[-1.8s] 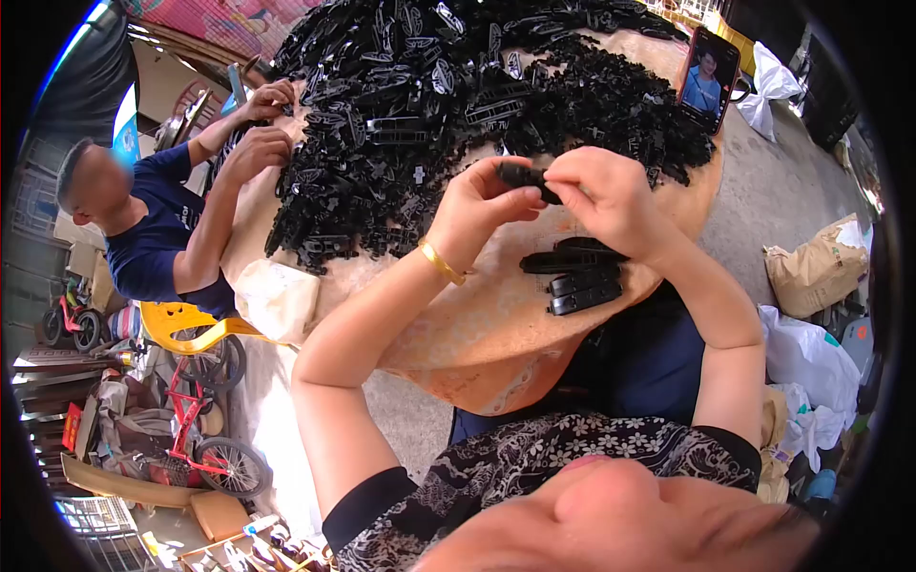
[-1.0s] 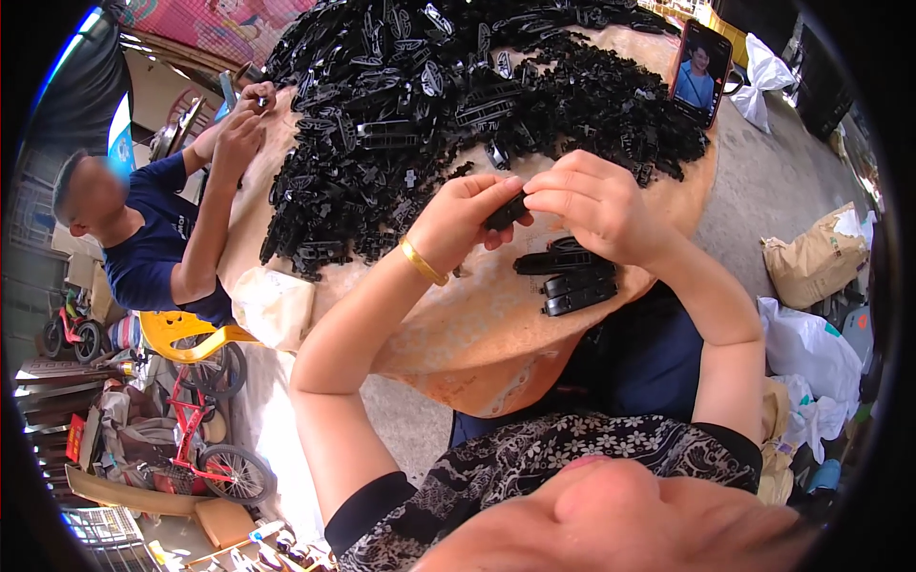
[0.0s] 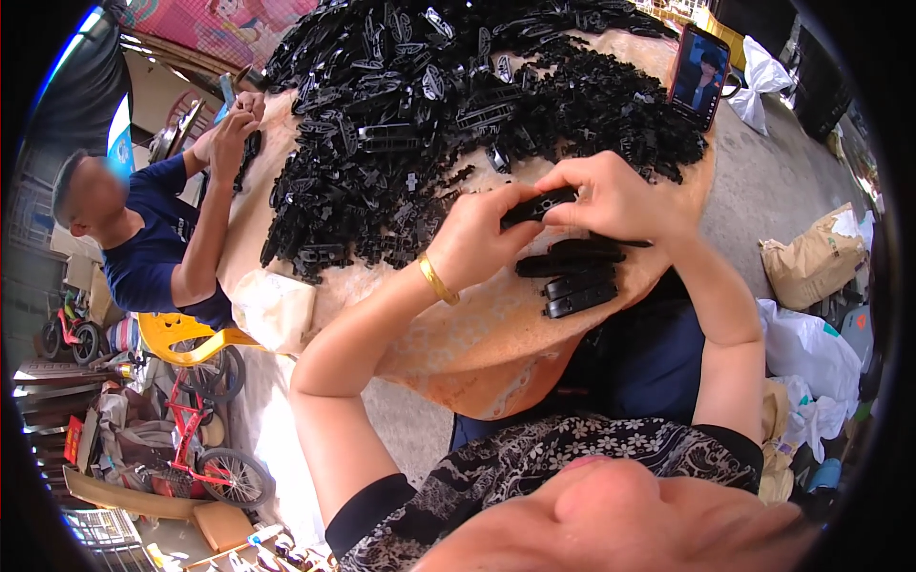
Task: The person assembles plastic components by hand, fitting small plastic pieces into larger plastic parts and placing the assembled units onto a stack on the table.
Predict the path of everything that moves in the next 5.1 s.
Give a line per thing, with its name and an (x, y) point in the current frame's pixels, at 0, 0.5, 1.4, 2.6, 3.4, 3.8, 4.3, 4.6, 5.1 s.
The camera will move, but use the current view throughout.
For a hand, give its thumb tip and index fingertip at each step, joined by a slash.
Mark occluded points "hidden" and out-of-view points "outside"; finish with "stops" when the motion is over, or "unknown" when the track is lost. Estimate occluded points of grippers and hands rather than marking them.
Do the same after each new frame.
black oblong plastic shell: (538, 206) (604, 261) stops
black oblong plastic shell: hidden hidden (534, 206) (520, 195) (534, 197) (567, 252) (574, 246) stops
black oblong plastic shell: hidden hidden hidden hidden hidden hidden (515, 145) (512, 187) (520, 197)
left hand: (538, 227)/(540, 199) (550, 214)/(554, 202) (543, 220)/(540, 200) (533, 208)/(530, 182) (537, 207)/(532, 175) (571, 263)/(586, 238) (515, 172)/(508, 137) (529, 193)/(527, 161) (530, 192)/(529, 174)
right hand: (553, 220)/(543, 194) (496, 120)/(498, 103) (578, 185)/(570, 182) (559, 204)/(554, 199) (552, 209)/(537, 183) (510, 106)/(485, 89) (528, 146)/(508, 140) (548, 181)/(542, 158) (577, 174)/(572, 169)

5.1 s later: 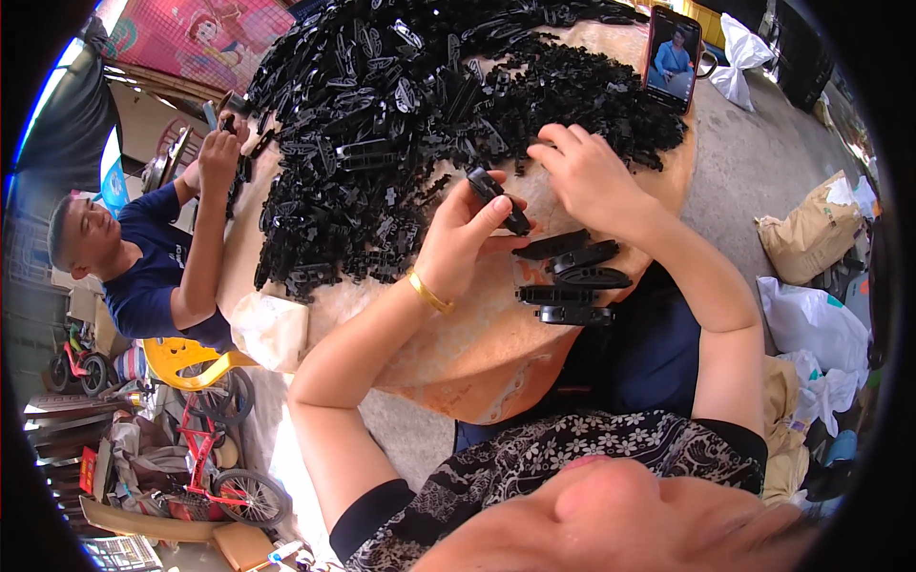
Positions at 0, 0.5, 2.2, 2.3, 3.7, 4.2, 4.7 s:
black oblong plastic shell: (498, 202) (513, 208) (507, 224) (507, 224) (531, 270) stops
black oblong plastic shell: hidden hidden hidden hidden hidden (480, 169) (501, 194)
small black plastic insert: hidden hidden hidden hidden hidden (528, 165) (503, 181)
left hand: (503, 197)/(503, 178) (516, 210)/(519, 184) (497, 196)/(524, 206) (498, 197)/(524, 207) (465, 177)/(450, 168) (448, 155)/(462, 167) (469, 165)/(496, 179)
right hand: (553, 172)/(547, 168) (552, 158)/(538, 145) (552, 220)/(535, 216) (552, 219)/(536, 215) (529, 186)/(528, 179) (536, 173)/(525, 161) (527, 186)/(518, 176)

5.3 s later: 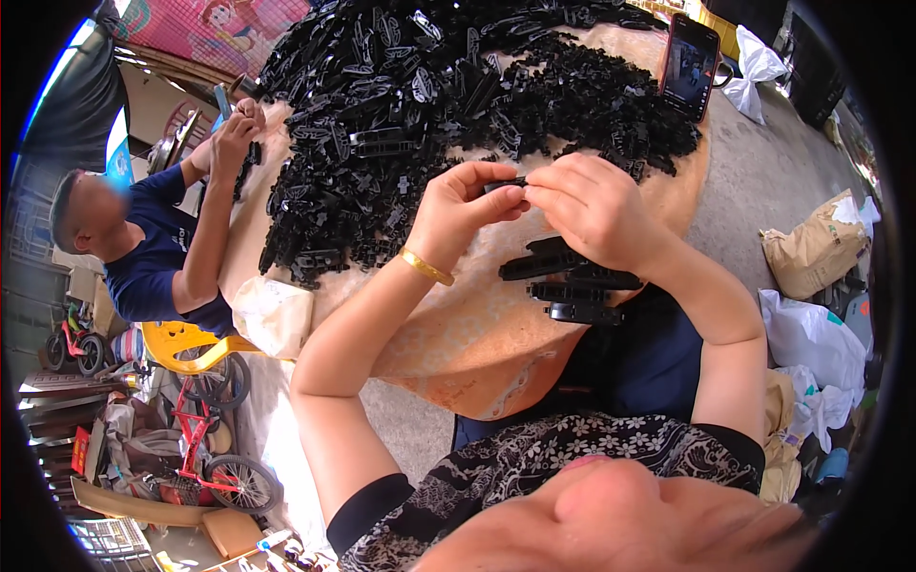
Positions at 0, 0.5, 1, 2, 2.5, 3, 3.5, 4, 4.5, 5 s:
black oblong plastic shell: (508, 186) (524, 196) (546, 234) stops
black oblong plastic shell: hidden hidden hidden (501, 183) (525, 188) (515, 189) (517, 209) (521, 201) (558, 234) (550, 229)
small black plastic insert: hidden hidden hidden (539, 161) (527, 171) (526, 182) hidden hidden hidden hidden
left hand: (515, 188)/(512, 172) (525, 210)/(520, 172) (394, 151)/(394, 130) (492, 166)/(490, 158) (517, 197)/(514, 168) (516, 198)/(520, 171) (507, 185)/(532, 185) (520, 224)/(527, 184) (549, 263)/(570, 225) (412, 147)/(398, 146)
right hand: (548, 209)/(537, 192) (545, 211)/(531, 180) (575, 202)/(576, 185) (550, 170)/(547, 152) (545, 181)/(544, 170) (546, 189)/(544, 182) (554, 214)/(539, 205) (546, 215)/(533, 184) (567, 164)/(565, 142) (566, 163)/(572, 160)

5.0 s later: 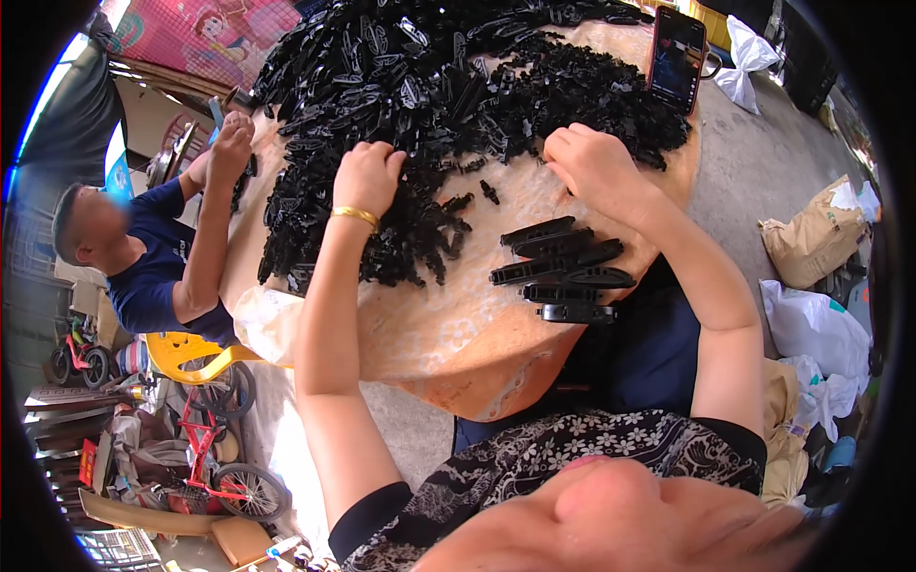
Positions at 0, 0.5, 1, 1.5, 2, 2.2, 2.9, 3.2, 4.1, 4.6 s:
black oblong plastic shell: hidden (405, 144) (511, 190) (502, 190) (511, 198) (503, 227) (507, 215) (518, 208) (522, 325) (522, 325)
small black plastic insert: hidden (534, 158) (519, 175) (512, 186) hidden hidden hidden hidden hidden hidden
small black plastic insert: hidden hidden hidden hidden hidden hidden hidden hidden (580, 187) (556, 158)
left hand: (403, 153)/(390, 152) (416, 157)/(404, 129) (503, 201)/(504, 174) (504, 199)/(506, 171) (490, 179)/(514, 172) (499, 183)/(521, 200) (515, 222)/(522, 203) (511, 229)/(522, 187) (423, 155)/(405, 154) (410, 142)/(402, 126)
right hand: (556, 163)/(561, 159) (549, 168)/(541, 150) (530, 183)/(529, 166) (526, 193)/(530, 177) (538, 178)/(536, 166) (527, 229)/(524, 209) (538, 223)/(535, 208) (541, 225)/(520, 187) (586, 196)/(585, 180) (562, 165)/(559, 151)

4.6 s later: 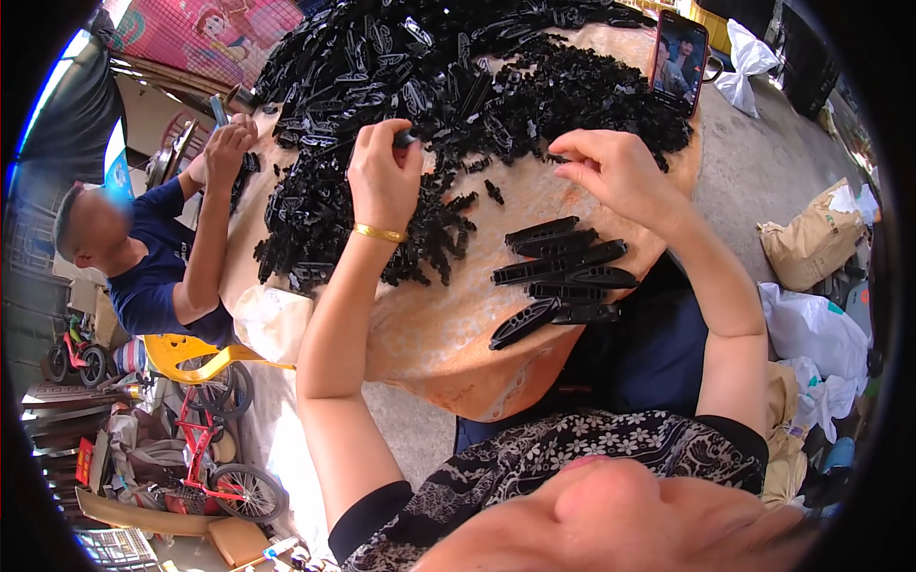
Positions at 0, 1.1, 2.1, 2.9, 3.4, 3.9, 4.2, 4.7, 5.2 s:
black oblong plastic shell: (405, 139) (517, 193) (538, 219) stops
black oblong plastic shell: hidden hidden hidden (508, 188) (497, 180) (495, 173) (484, 182) (483, 202) (495, 197)
left hand: (413, 142)/(406, 126) (514, 203)/(505, 176) (423, 135)/(431, 122) (505, 202)/(506, 182) (502, 195)/(488, 153) (495, 173)/(492, 142) (477, 156)/(497, 147) (496, 174)/(508, 195) (495, 184)/(510, 190)
right hand: (565, 166)/(562, 152) (544, 202)/(539, 187) (522, 154)/(520, 128) (526, 178)/(520, 170) (531, 175)/(525, 166) (532, 171)/(525, 165) (530, 185)/(526, 179) (536, 196)/(523, 194) (542, 192)/(525, 188)

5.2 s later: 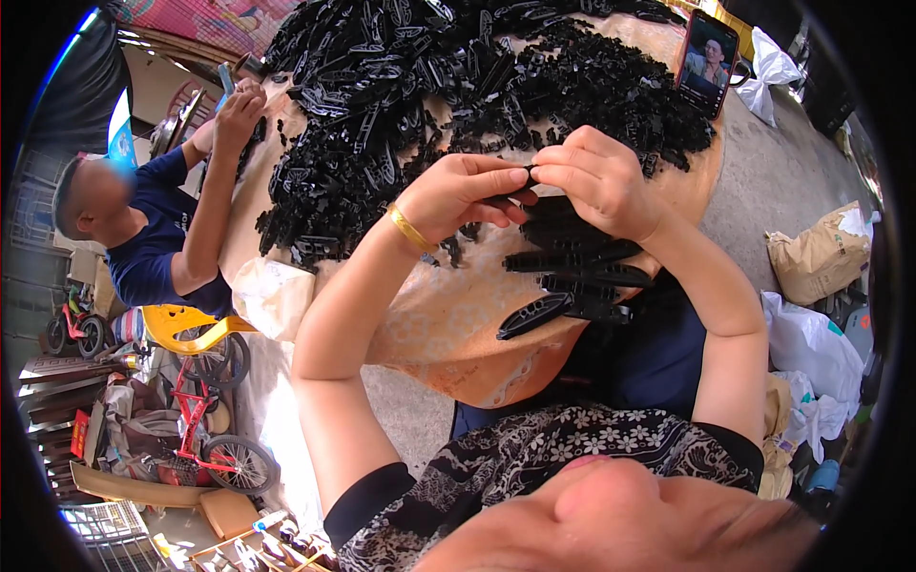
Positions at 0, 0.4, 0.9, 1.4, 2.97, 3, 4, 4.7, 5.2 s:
black oblong plastic shell: (521, 183) (516, 174) (538, 225) (539, 234) stops
black oblong plastic shell: hidden hidden hidden hidden (509, 164) (516, 164) (557, 200) stops
left hand: (514, 167)/(528, 174) (517, 187)/(519, 160) (425, 149)/(386, 143) (419, 151)/(402, 138) (519, 168)/(519, 150) (519, 170)/(518, 148) (387, 125)/(365, 116) (506, 157)/(502, 135) (518, 169)/(514, 145)
right hand: (561, 179)/(545, 174) (540, 186)/(531, 160) (554, 212)/(552, 202) (558, 160)/(560, 145) (547, 173)/(542, 160) (545, 169)/(541, 152) (550, 167)/(542, 154) (551, 149)/(551, 134) (543, 164)/(548, 151)

